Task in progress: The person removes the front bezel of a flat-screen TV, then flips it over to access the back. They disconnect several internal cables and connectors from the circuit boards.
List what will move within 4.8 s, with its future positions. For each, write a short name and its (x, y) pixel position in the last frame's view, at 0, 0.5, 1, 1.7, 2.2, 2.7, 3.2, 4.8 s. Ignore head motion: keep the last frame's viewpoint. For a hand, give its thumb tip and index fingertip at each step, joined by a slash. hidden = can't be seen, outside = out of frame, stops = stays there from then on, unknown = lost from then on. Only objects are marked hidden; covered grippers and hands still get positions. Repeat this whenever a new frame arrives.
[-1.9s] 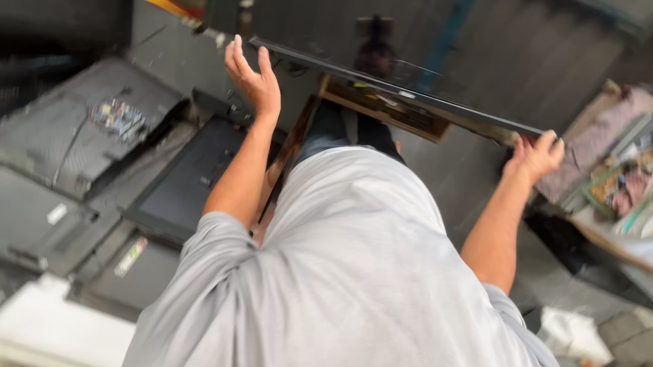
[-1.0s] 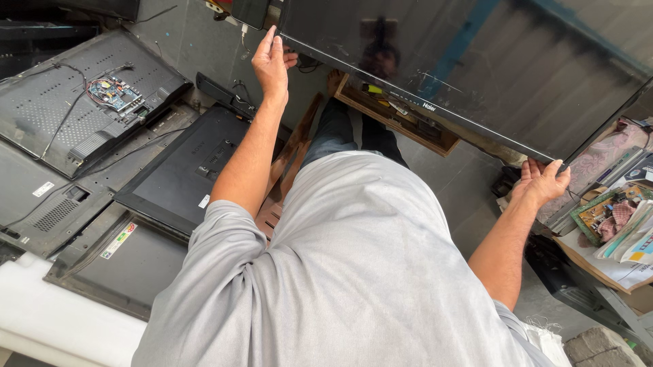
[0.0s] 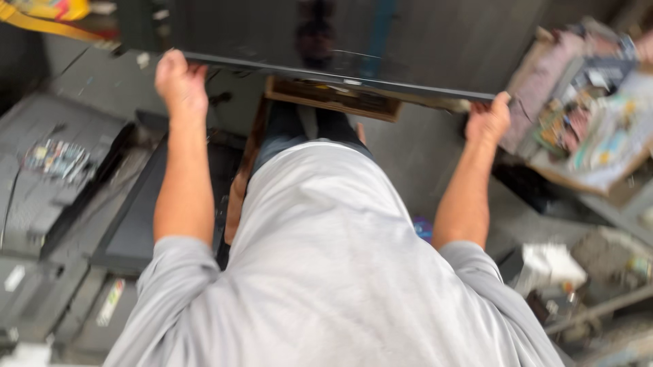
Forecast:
Haier flat-screen TV: (357, 36) (334, 37) (337, 39) (338, 34) (338, 34) (338, 35) (338, 30) outside
left hand: (171, 35)/(174, 31) (197, 47)/(204, 42) (257, 58)/(264, 57) (292, 62)/(299, 69) (300, 61)/(308, 65) (313, 62)/(315, 65) (315, 60)/(318, 61) unknown
right hand: (516, 79)/(501, 77) (478, 83)/(465, 79) (429, 76)/(418, 74) (423, 72)/(415, 75) (422, 72)/(408, 73) (382, 69)/(375, 71) (376, 65)/(366, 64) outside

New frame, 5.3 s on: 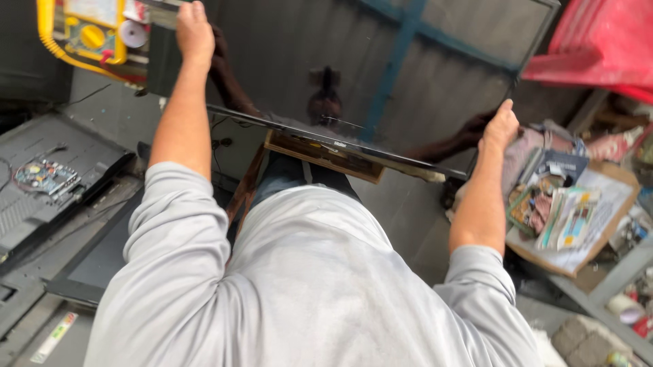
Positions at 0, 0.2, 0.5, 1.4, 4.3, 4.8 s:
Haier flat-screen TV: (362, 56) (358, 64) (357, 70) (361, 56) outside (414, 56)
right hand: (518, 82)/(496, 97) (519, 84)/(498, 106) (519, 98)/(518, 107) unknown

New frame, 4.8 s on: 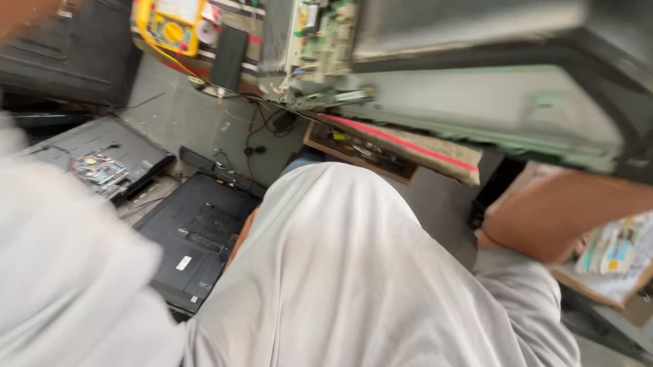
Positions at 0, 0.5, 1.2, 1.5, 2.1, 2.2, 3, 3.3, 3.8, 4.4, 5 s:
Haier flat-screen TV: (459, 56) (413, 91) (383, 108) (377, 108) (378, 112) (387, 107) (413, 66) (403, 79) (416, 109) (390, 123) (390, 123)
right hand: (632, 59)/(618, 60) (545, 108)/(543, 124) (504, 119)/(502, 114) (504, 136)/(503, 129) (498, 162)/(495, 159) (497, 164)/(494, 166) (519, 158)/(508, 171) (528, 171)/(514, 179) (546, 160)/(541, 152) (452, 151)/(455, 151) (426, 139)/(433, 134)

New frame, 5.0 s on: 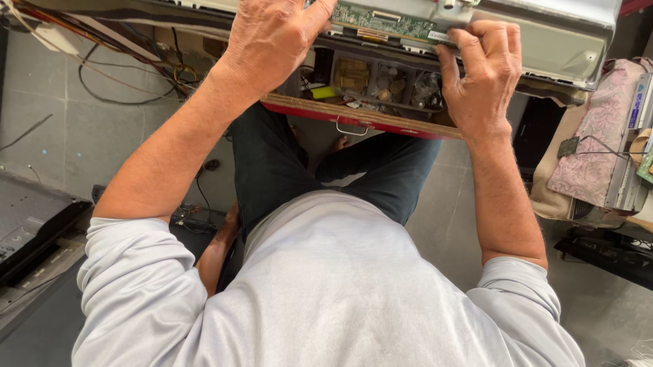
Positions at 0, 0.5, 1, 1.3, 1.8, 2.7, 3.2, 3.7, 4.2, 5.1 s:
left hand: (308, 17)/outside (303, 26)/(327, 2) (312, 54)/(310, 32) (328, 71)/(328, 39) (351, 77)/(356, 39) (277, 24)/outside (338, 76)/(341, 47) (322, 58)/(327, 35) (322, 62)/(331, 39) (332, 51)/(351, 24)
right hand: (442, 54)/(453, 37) (444, 53)/(452, 38) (409, 49)/(414, 36) (418, 47)/(417, 31) (424, 51)/(423, 32) (458, 58)/(461, 45) (444, 72)/(449, 49) (439, 73)/(448, 51) (436, 73)/(448, 54) (457, 70)/(457, 48)

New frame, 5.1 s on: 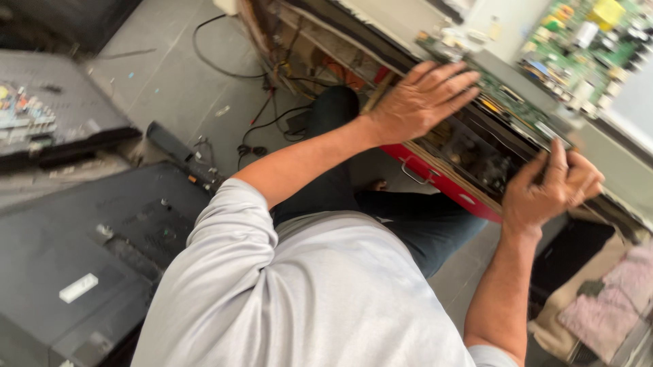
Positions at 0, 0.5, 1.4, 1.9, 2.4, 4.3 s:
left hand: (445, 100)/(477, 87) (459, 90)/(486, 79) (479, 94)/(485, 73) (497, 84)/(504, 34) (502, 88)/(507, 38) (396, 63)/(376, 56)
right hand: (543, 164)/(553, 146) (549, 158)/(556, 142) (530, 96)/(564, 86) (538, 93)/(592, 64) (541, 94)/(590, 65) (528, 108)/(599, 93)

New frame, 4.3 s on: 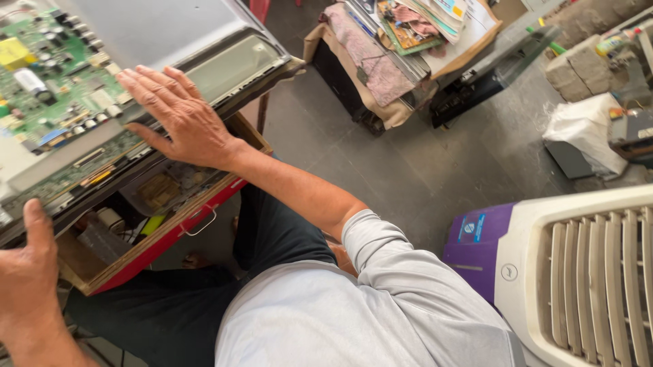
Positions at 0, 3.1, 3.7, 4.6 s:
left hand: (39, 228)/(24, 247) outside outside outside

